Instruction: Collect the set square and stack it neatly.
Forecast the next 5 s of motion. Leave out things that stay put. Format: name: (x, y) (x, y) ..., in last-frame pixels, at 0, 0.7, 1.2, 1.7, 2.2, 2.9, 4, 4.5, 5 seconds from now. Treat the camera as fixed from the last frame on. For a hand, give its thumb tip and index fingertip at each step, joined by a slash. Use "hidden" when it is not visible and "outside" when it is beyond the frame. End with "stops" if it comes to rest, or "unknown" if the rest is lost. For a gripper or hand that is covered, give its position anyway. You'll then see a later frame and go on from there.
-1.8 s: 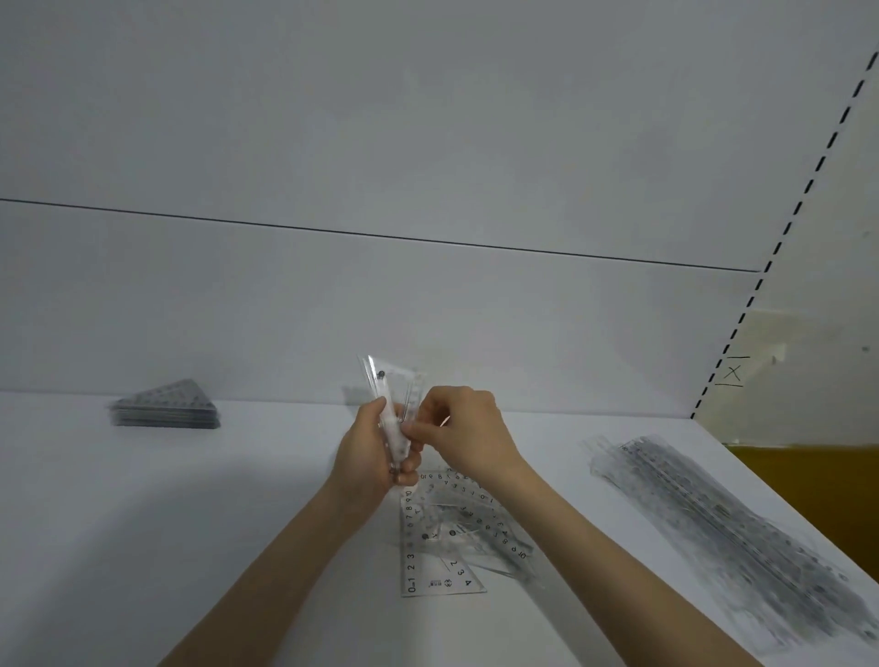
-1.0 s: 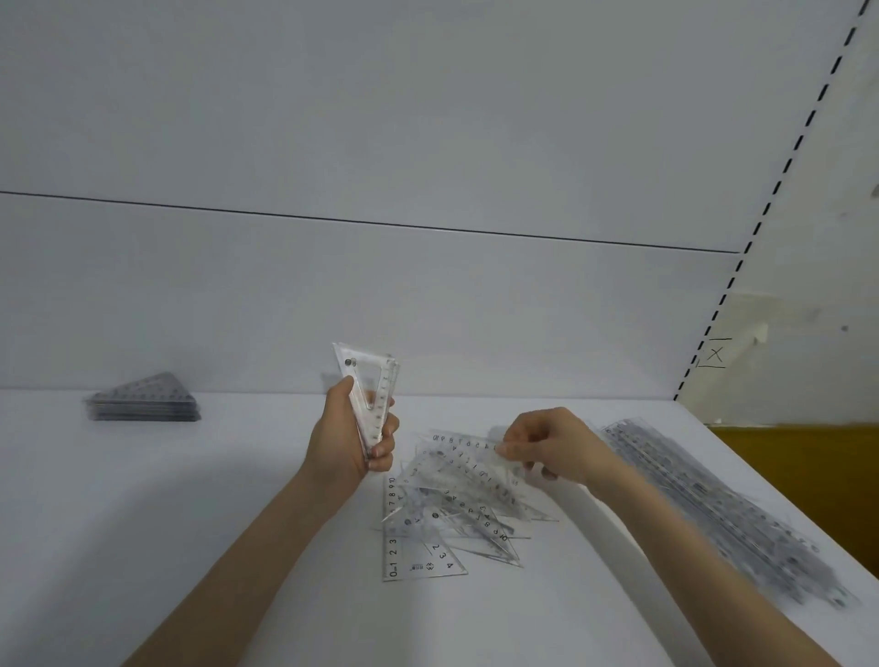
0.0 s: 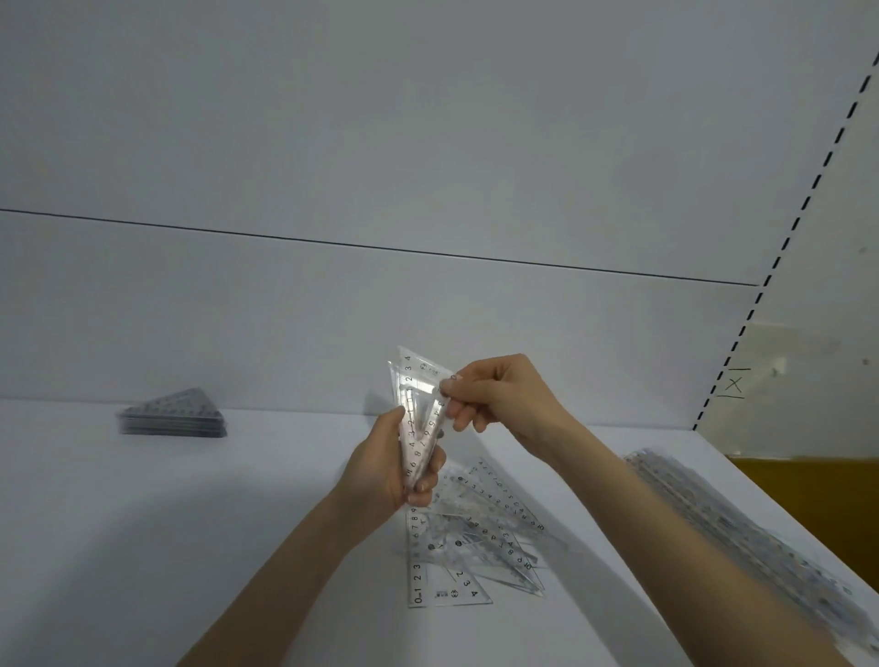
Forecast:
bunch of clear set squares: (416, 415) (401, 414) (396, 417) (410, 420) (399, 414) (392, 416) (397, 417) (389, 417) (401, 414)
clear set square: hidden (488, 495) (494, 464) (415, 413) hidden hidden hidden hidden hidden
clear set square: hidden hidden hidden hidden hidden hidden (480, 508) (485, 508) (415, 421)
left hand: (414, 410)/(444, 438) (388, 399)/(422, 431) (383, 400)/(414, 427) (406, 405)/(438, 434) (389, 402)/(419, 426) (380, 401)/(412, 425) (383, 403)/(415, 424) (378, 398)/(409, 418) (387, 400)/(432, 418)
right hand: (442, 388)/(444, 399) (478, 489)/(509, 482) (520, 454)/(523, 473) (429, 428)/(433, 433) (481, 440)/(482, 447) (516, 504)/(505, 508) (465, 456)/(474, 460) (498, 509)/(496, 475) (411, 422)/(427, 410)

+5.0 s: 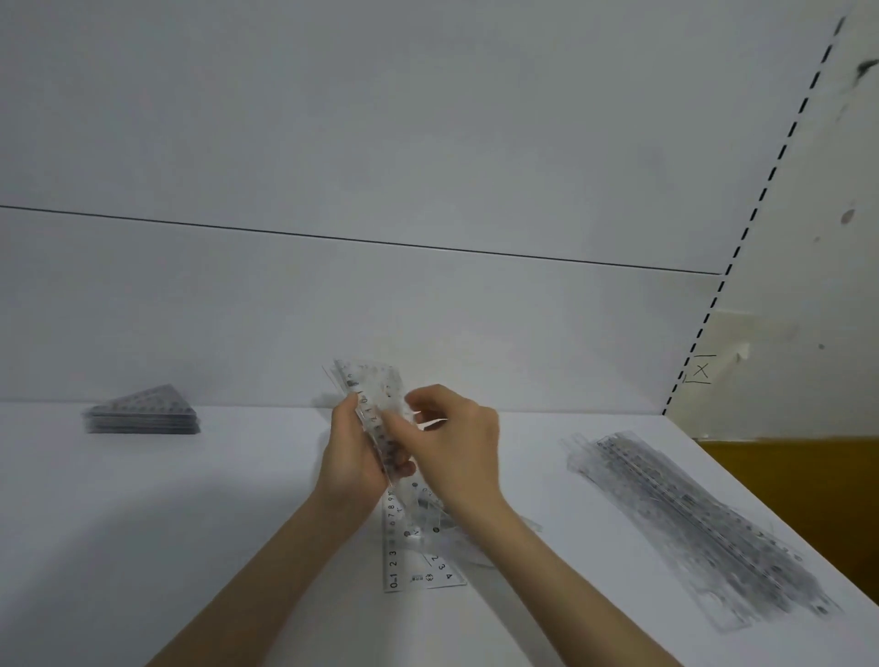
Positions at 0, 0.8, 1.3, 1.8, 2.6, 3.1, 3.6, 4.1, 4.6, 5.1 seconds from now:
bunch of clear set squares: (375, 404) (355, 403) (358, 409) (360, 406) (387, 414) (368, 408) (360, 408) (376, 412) stops
clear set square: hidden hidden (458, 511) (459, 436) (392, 413) hidden hidden hidden hidden hidden
clear set square: hidden hidden hidden hidden hidden (452, 505) (465, 482) (451, 407) (396, 409) hidden
left hand: (361, 391)/(406, 407) (350, 396)/(379, 404) (352, 397)/(381, 408) (356, 397)/(385, 407) (382, 406)/(416, 434) (375, 409)/(388, 413) (370, 406)/(381, 411) (379, 400)/(401, 417) (371, 394)/(419, 416) (395, 425)/(398, 416)
right hand: (384, 411)/(401, 399) (450, 463)/(459, 458) (470, 515)/(506, 515) (496, 441)/(492, 456) (404, 423)/(407, 432) (439, 521)/(451, 481) (459, 497)/(468, 465) (465, 402)/(446, 410) (409, 400)/(408, 404) (409, 397)/(421, 405)

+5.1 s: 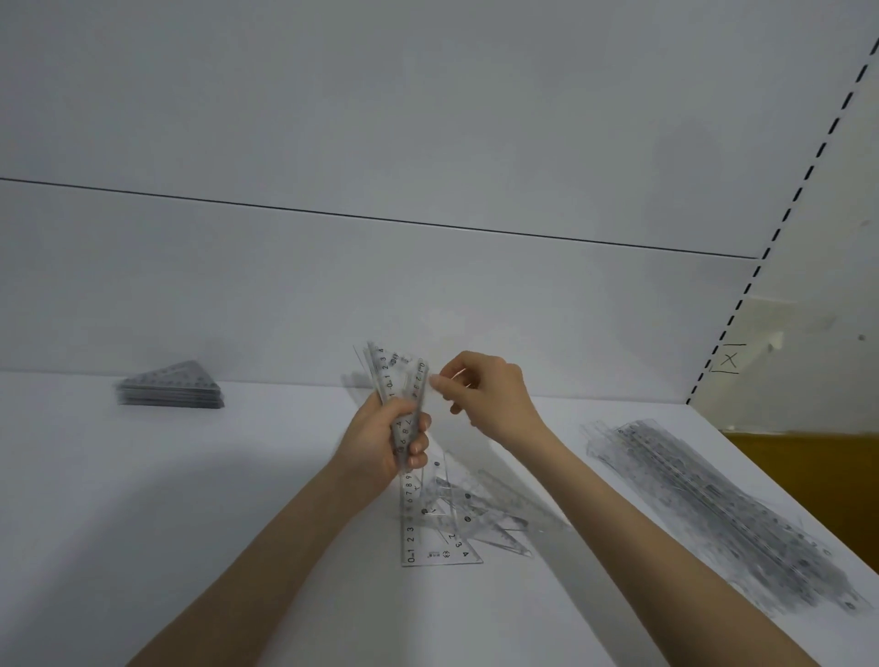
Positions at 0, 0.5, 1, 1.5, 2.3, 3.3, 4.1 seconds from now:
bunch of clear set squares: (400, 393) (391, 392) (393, 389) (417, 391) (406, 397) (402, 390) (381, 390)
clear set square: hidden (467, 511) (488, 416) (431, 385) hidden hidden hidden
clear set square: hidden hidden (518, 511) (518, 511) (517, 511) (411, 382) hidden
left hand: (415, 406)/(417, 397) (406, 405)/(396, 403) (409, 397)/(403, 395) (439, 405)/(448, 403) (422, 415)/(416, 397) (393, 366)/(450, 387) (394, 412)/(391, 381)
right hand: (428, 379)/(441, 387) (478, 540)/(464, 501) (529, 389)/(522, 397) (448, 358)/(446, 358) (506, 537)/(472, 469) (390, 370)/(432, 344) (454, 528)/(470, 477)

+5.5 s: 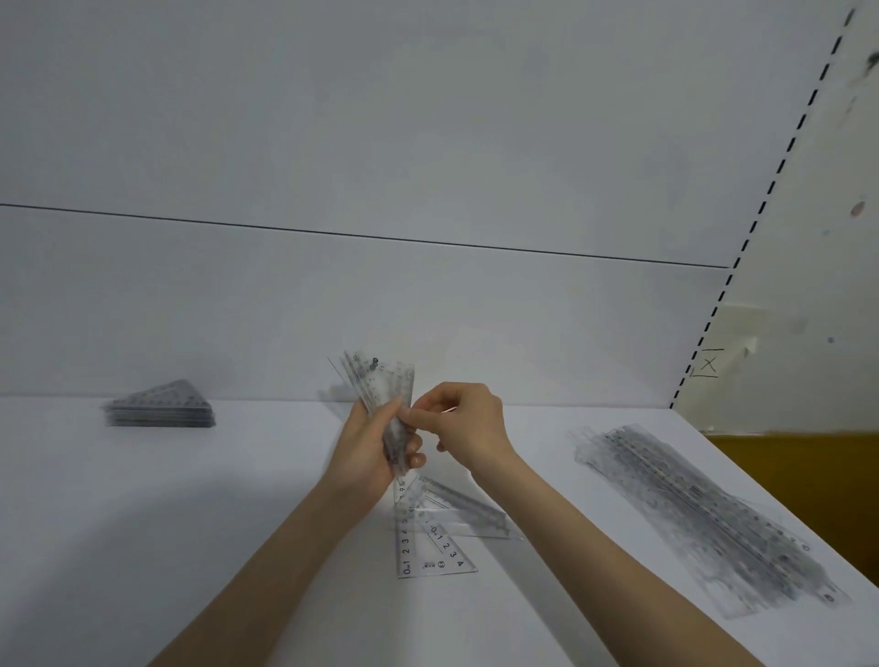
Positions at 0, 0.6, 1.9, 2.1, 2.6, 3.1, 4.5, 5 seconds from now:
bunch of clear set squares: (387, 403) (374, 402) (369, 387) (364, 390) (359, 400) (357, 398) (386, 397) (398, 398)
clear set square: (460, 513) (451, 509) (375, 384) hidden hidden hidden hidden hidden
clear set square: hidden hidden hidden hidden (451, 507) (453, 509) (418, 389) (419, 394)
left hand: (403, 399)/(396, 407) (393, 402)/(383, 406) (379, 384)/(387, 402) (381, 397)/(379, 403) (376, 401)/(366, 405) (376, 394)/(361, 391) (401, 410)/(402, 393) (414, 399)/(432, 389)
right hand: (399, 411)/(411, 416) (461, 537)/(462, 501) (378, 411)/(386, 420) (372, 417)/(377, 426) (449, 535)/(450, 479) (465, 516)/(467, 514) (417, 373)/(445, 351) (438, 370)/(424, 359)

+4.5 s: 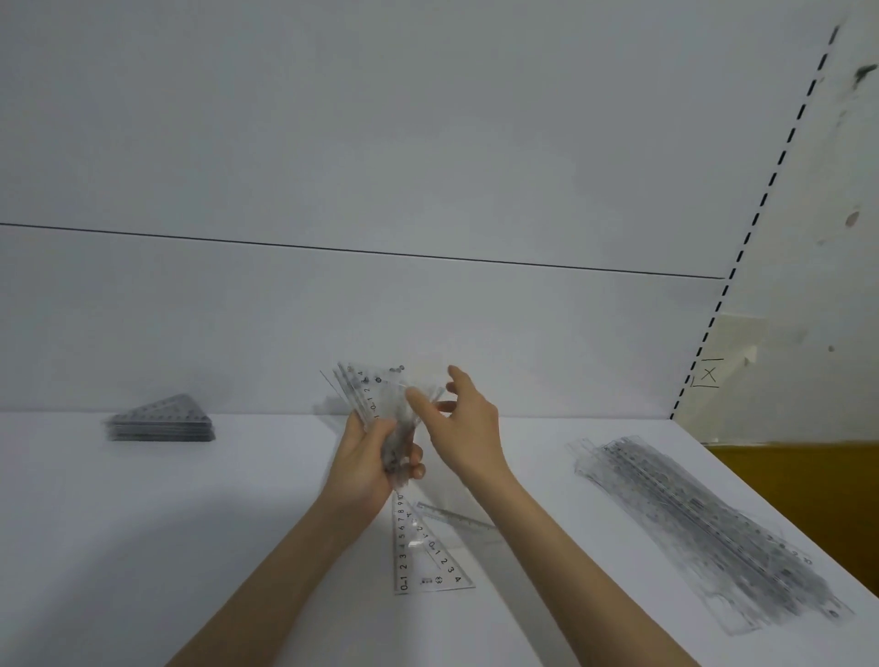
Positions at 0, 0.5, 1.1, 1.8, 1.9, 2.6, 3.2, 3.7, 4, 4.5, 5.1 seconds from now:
bunch of clear set squares: (383, 410) (395, 411) (395, 405) (396, 416) (395, 417) (369, 422) (356, 418) (363, 417) (364, 421) (380, 423) (393, 433)
clear set square: (457, 527) (457, 527) (457, 527) (457, 527) (457, 527) (457, 527) (449, 523) (465, 553) (465, 554) (456, 424) (399, 421)
left hand: (398, 423)/(399, 406) (411, 412)/(429, 402) (421, 411)/(429, 402) (416, 419)/(435, 415) (420, 406)/(436, 418) (396, 415)/(386, 404) (383, 404)/(372, 405) (378, 401)/(378, 397) (378, 406)/(382, 401) (397, 413)/(394, 409) (412, 408)/(429, 413)
right hand: (413, 386)/(442, 364) (435, 382)/(421, 372) (447, 383)/(434, 368) (450, 348)/(422, 379) (428, 367)/(412, 375) (421, 442)/(422, 412) (426, 549)/(425, 500) (423, 513)/(416, 484) (426, 569)/(424, 524) (463, 397)/(467, 420) (410, 401)/(402, 407)

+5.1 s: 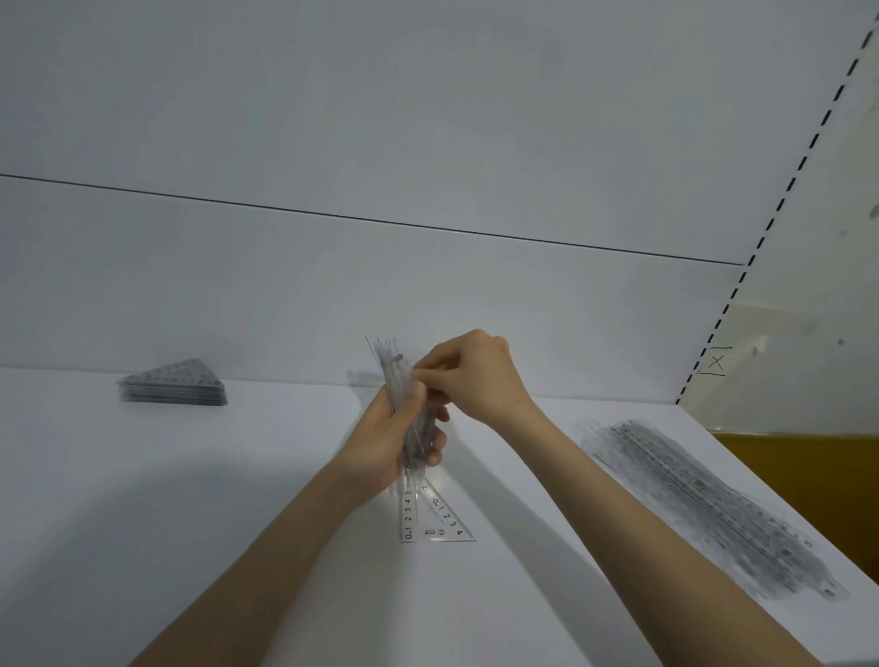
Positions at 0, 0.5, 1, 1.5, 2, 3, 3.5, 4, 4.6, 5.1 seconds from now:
bunch of clear set squares: (408, 403) (367, 386) (413, 384) (421, 442) (414, 471) (402, 417) (421, 471) (420, 463) (401, 466) (398, 465)
clear set square with bold numbers: (426, 513) (423, 511) (473, 657) (501, 487) (433, 460) hidden hidden hidden hidden hidden
left hand: (428, 379)/(443, 386) (397, 385)/(383, 373) (443, 389)/(428, 374) (460, 448)/(448, 424) (455, 464)/(461, 444) (435, 460)/(447, 447) (400, 507)/(390, 408) (388, 493)/(378, 453) (371, 492)/(366, 448) (363, 491)/(363, 433)
right hand: (426, 373)/(418, 378) (413, 524)/(418, 497) outside/(486, 623) (506, 433)/(494, 435) (443, 420)/(453, 426) (382, 445)/(382, 420) (407, 503)/(403, 482) (394, 488)/(393, 431) (397, 493)/(406, 460) (417, 488)/(422, 462)

